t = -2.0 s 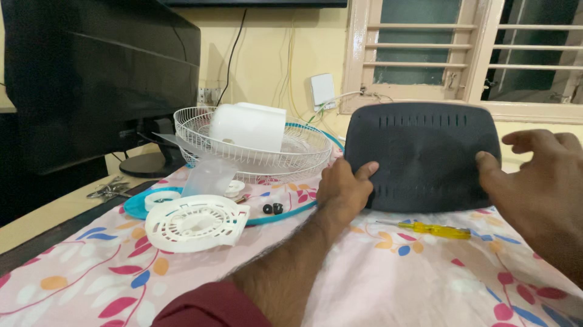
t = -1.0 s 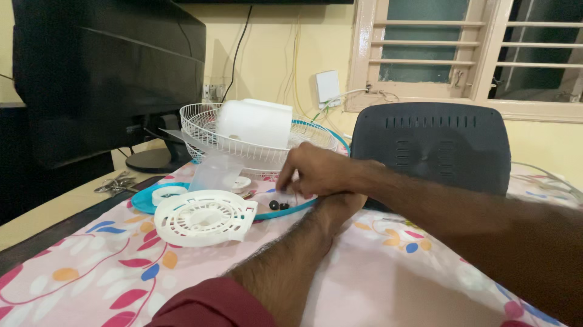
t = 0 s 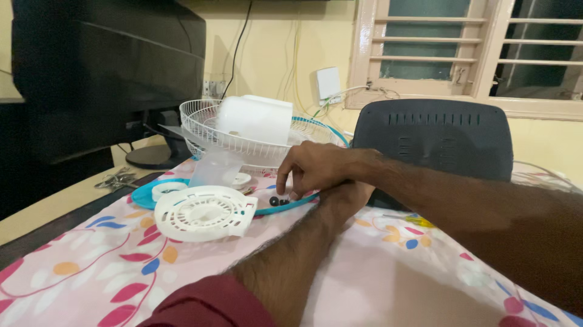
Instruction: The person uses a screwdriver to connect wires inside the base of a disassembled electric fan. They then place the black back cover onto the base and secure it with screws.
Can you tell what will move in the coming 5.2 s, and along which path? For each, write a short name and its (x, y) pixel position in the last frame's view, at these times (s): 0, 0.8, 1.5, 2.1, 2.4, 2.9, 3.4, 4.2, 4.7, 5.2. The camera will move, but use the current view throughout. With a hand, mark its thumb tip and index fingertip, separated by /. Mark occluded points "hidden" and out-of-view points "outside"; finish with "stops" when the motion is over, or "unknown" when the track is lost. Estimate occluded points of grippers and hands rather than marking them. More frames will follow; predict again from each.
black rubber foot: hidden hidden (407, 151) (409, 157) (410, 159) (409, 159) (410, 158) (419, 162) (480, 136) (505, 114)
small silver screw: hidden (412, 140) (415, 150) (417, 152) (418, 153) (411, 159) (412, 158) (455, 143) (481, 133) (506, 113)
left hand: (373, 185)/(361, 164) (379, 161)/(345, 150) (406, 155)/(401, 153) (407, 156)/(409, 167) (406, 159)/(408, 168) (406, 158)/(407, 167) (408, 161)/(404, 166) (414, 168)/(416, 164) (379, 146)/(370, 139) (380, 162)/(357, 142)
right hand: (299, 196)/(285, 193) (425, 145)/(414, 146) (424, 149)/(412, 153) (434, 154)/(427, 144) (423, 160)/(421, 149) (422, 168)/(415, 160) (426, 166)/(420, 155) (434, 160)/(425, 159) (490, 137)/(492, 125) (515, 123)/(552, 105)

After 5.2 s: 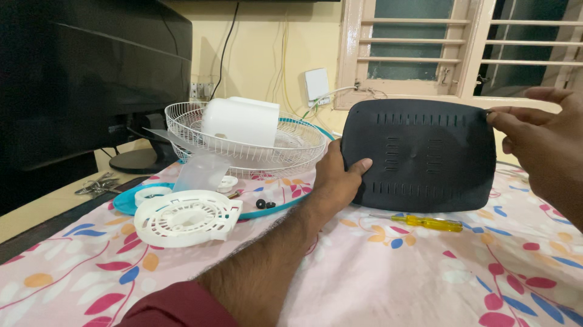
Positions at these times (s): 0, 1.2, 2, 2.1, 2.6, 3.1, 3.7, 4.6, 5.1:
right hand: (497, 121)/(532, 104) (491, 120)/(508, 104) (491, 115)/(482, 110) (492, 110)/(480, 109) (491, 101)/(484, 107) (485, 113)/(485, 109) (490, 115)/(487, 107) (489, 127)/(491, 114) (476, 146)/(476, 138)

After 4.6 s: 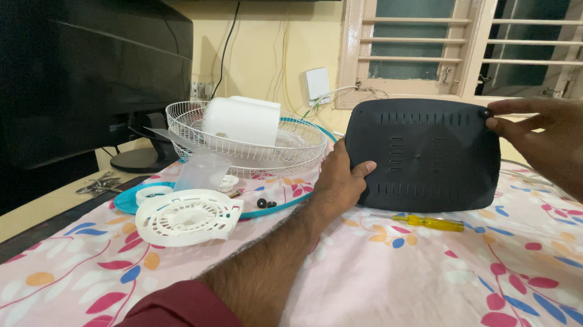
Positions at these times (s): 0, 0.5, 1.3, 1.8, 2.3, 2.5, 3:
yellow-handled screwdriver: (422, 221) (422, 221) (535, 122) (532, 122) (530, 121) (531, 120) (519, 113)
left hand: (373, 164)/(350, 139) (372, 164)/(350, 141) (371, 162)/(350, 153) stops
right hand: (491, 126)/(493, 112) (478, 145)/(478, 137) (517, 121)/(525, 119) (519, 122)/(527, 125) (514, 123)/(520, 121) (512, 120)/(520, 116) (513, 112)/(520, 122)

